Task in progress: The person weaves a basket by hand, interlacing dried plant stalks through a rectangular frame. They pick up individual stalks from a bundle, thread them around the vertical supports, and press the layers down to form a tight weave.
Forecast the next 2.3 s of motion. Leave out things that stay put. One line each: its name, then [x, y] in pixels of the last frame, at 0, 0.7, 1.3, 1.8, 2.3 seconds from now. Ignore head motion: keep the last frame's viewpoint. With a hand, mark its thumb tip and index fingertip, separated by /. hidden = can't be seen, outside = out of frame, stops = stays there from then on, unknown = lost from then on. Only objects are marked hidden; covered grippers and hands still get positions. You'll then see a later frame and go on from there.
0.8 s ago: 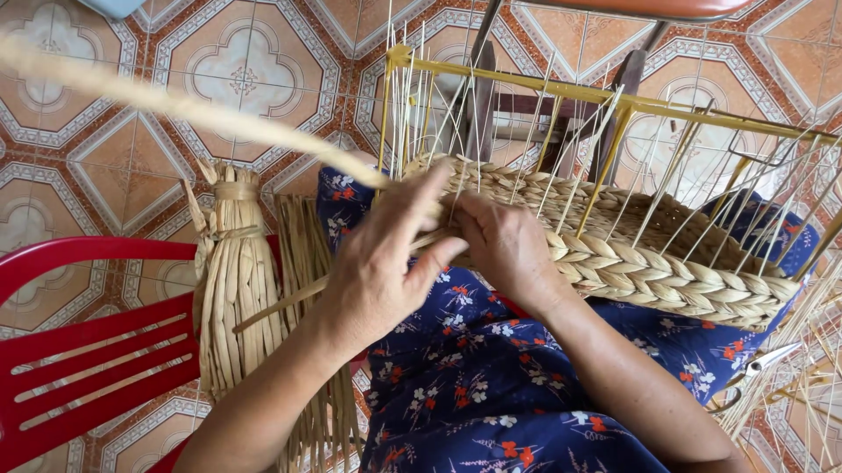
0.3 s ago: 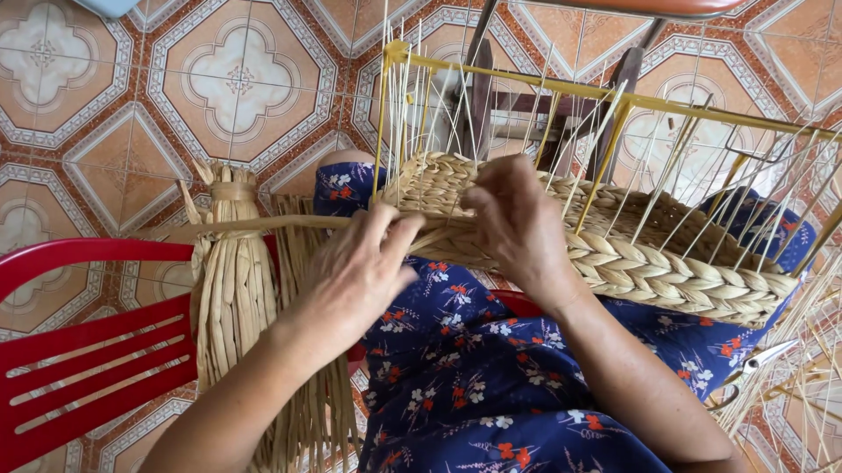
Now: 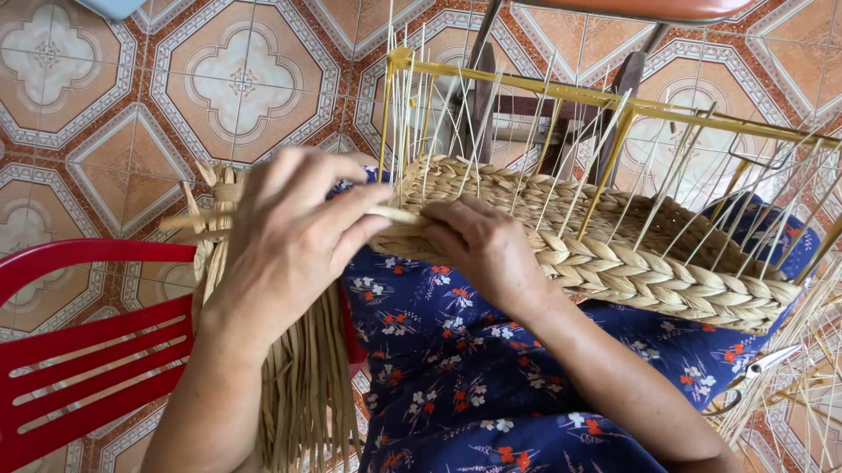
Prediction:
woven basket on rectangular frame: [618, 221] [598, 224] [589, 223] [586, 222] [582, 220]
long dried weaving stalk: [267, 250] [245, 302] [232, 309] [241, 136] [296, 93]
short dried weaving stalk: [379, 210] [305, 159] [288, 231] [241, 265] [348, 221]
left hand: [383, 222]/[385, 198] [430, 233]/[436, 212] [378, 254]/[389, 215] [388, 216]/[383, 201] [385, 212]/[403, 207]
right hand: [425, 229]/[428, 211] [432, 201]/[433, 196] [445, 192]/[448, 191] [410, 210]/[418, 199] [422, 200]/[417, 195]

